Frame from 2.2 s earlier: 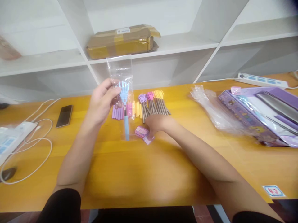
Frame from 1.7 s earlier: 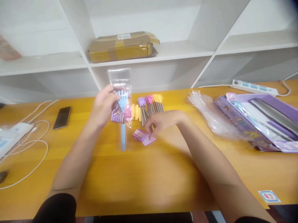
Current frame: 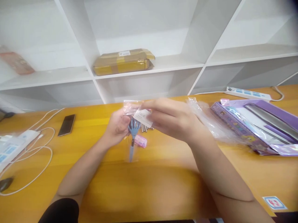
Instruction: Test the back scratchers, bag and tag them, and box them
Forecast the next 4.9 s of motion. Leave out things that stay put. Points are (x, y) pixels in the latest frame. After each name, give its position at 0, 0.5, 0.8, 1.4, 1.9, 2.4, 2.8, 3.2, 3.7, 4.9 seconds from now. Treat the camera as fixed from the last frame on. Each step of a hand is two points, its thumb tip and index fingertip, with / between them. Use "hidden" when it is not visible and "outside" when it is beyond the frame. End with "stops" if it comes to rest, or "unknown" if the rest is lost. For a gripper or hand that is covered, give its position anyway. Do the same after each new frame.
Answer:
blue back scratcher in clear bag: (133, 133) (134, 138) (134, 141) (136, 141) (135, 136) (136, 138) (136, 139) (137, 143) (137, 144) (137, 140)
small purple tag card: (143, 117) (142, 122) (140, 119) (152, 103) (148, 108) (142, 107) (141, 110) (140, 118) (139, 121) (138, 123)
left hand: (129, 115)/(140, 117) (127, 122)/(140, 119) (129, 122)/(140, 118) (145, 121)/(145, 122) (138, 110)/(138, 123) (133, 105)/(143, 118) (132, 107)/(145, 115) (134, 110)/(149, 116) (132, 109)/(146, 114) (135, 105)/(149, 109)
right hand: (153, 116)/(146, 122) (149, 119)/(134, 121) (147, 118)/(144, 125) (150, 108)/(153, 103) (151, 112)/(142, 104) (151, 108)/(144, 100) (152, 111)/(138, 103) (151, 114)/(138, 112) (148, 116)/(132, 107) (150, 112)/(139, 101)

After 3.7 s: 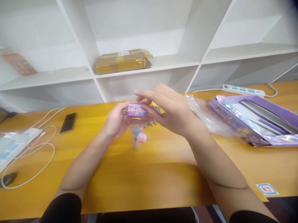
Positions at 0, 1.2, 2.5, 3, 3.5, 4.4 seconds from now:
blue back scratcher in clear bag: (136, 132) (136, 130) (140, 128) stops
left hand: (131, 101)/(144, 107) (134, 97)/(147, 102) (150, 120)/(145, 120) (147, 119)/(146, 117) (143, 110)/(145, 112) (140, 112)/(141, 110)
right hand: (146, 106)/(131, 97) (147, 102)/(137, 92) (145, 113)/(139, 118) (146, 113)/(138, 115) (147, 110)/(142, 109) (139, 111)/(146, 119)

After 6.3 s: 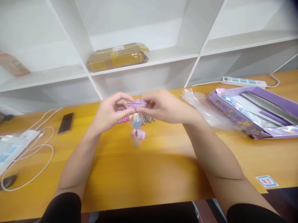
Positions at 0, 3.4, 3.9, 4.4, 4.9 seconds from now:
left hand: (136, 112)/(132, 104) (93, 113)/(97, 112) (101, 111)/(104, 113) (111, 112)/(107, 117) (112, 113)/(108, 117)
right hand: (134, 111)/(147, 113) (252, 83)/(246, 78) (165, 97)/(162, 98) (161, 103)/(158, 103) (162, 99)/(160, 100)

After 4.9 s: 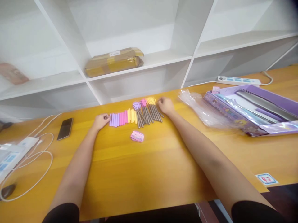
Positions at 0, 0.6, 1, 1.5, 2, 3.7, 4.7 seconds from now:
purple handle grip: (111, 120) (108, 115) (104, 114) (105, 114) (105, 114) (104, 112) (118, 109)
purple telescopic back scratcher: (140, 114) (140, 114) (140, 114) (140, 111) (139, 110) hidden (144, 90)
left hand: (111, 117)/(107, 121) (109, 116)/(107, 119) (105, 114)/(104, 118) (105, 114)/(104, 118) (105, 115)/(104, 118) (105, 112)/(104, 115) (122, 109)/(126, 106)
right hand: (160, 102)/(158, 102) (137, 113)/(141, 114) (139, 115)/(140, 114) (135, 119)/(137, 115) (137, 120)/(139, 115) unknown

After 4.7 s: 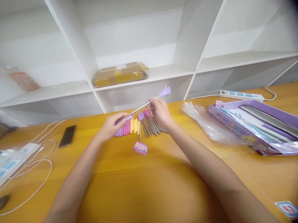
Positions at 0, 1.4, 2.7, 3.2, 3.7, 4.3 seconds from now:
purple handle grip: (124, 119) (120, 120) (109, 119) (109, 124) (103, 128) (105, 134)
purple telescopic back scratcher: (150, 102) (148, 105) (141, 108) (141, 116) (139, 121) (142, 125)
left hand: (127, 119)/(131, 116) (124, 119)/(128, 116) (116, 119)/(118, 116) (100, 118)/(110, 117) (92, 122)/(103, 122) (93, 130)/(103, 135)
right hand: (149, 96)/(148, 102) (150, 97)/(148, 104) (171, 85)/(164, 87) (161, 95)/(159, 104) (162, 98)/(162, 109) (169, 99)/(167, 111)

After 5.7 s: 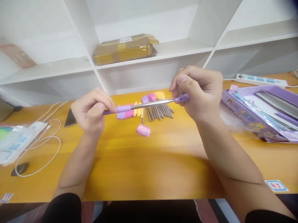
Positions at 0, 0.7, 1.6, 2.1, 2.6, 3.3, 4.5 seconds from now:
purple handle grip: (117, 110) (123, 110) (124, 111) (126, 108) (116, 100) (118, 102) (96, 92)
purple telescopic back scratcher: (152, 103) (153, 105) (151, 107) (153, 103) (142, 95) (139, 98) (169, 75)
left hand: (105, 99)/(113, 113) (112, 101)/(119, 113) (112, 103)/(119, 113) (121, 101)/(123, 98) (121, 103)/(120, 102) (121, 106)/(122, 102) (97, 92)/(97, 92)
right hand: (175, 75)/(172, 93) (173, 78)/(170, 95) (167, 82)/(165, 99) (168, 77)/(167, 93) (156, 97)/(157, 92) (158, 95)/(153, 97) (245, 61)/(231, 57)

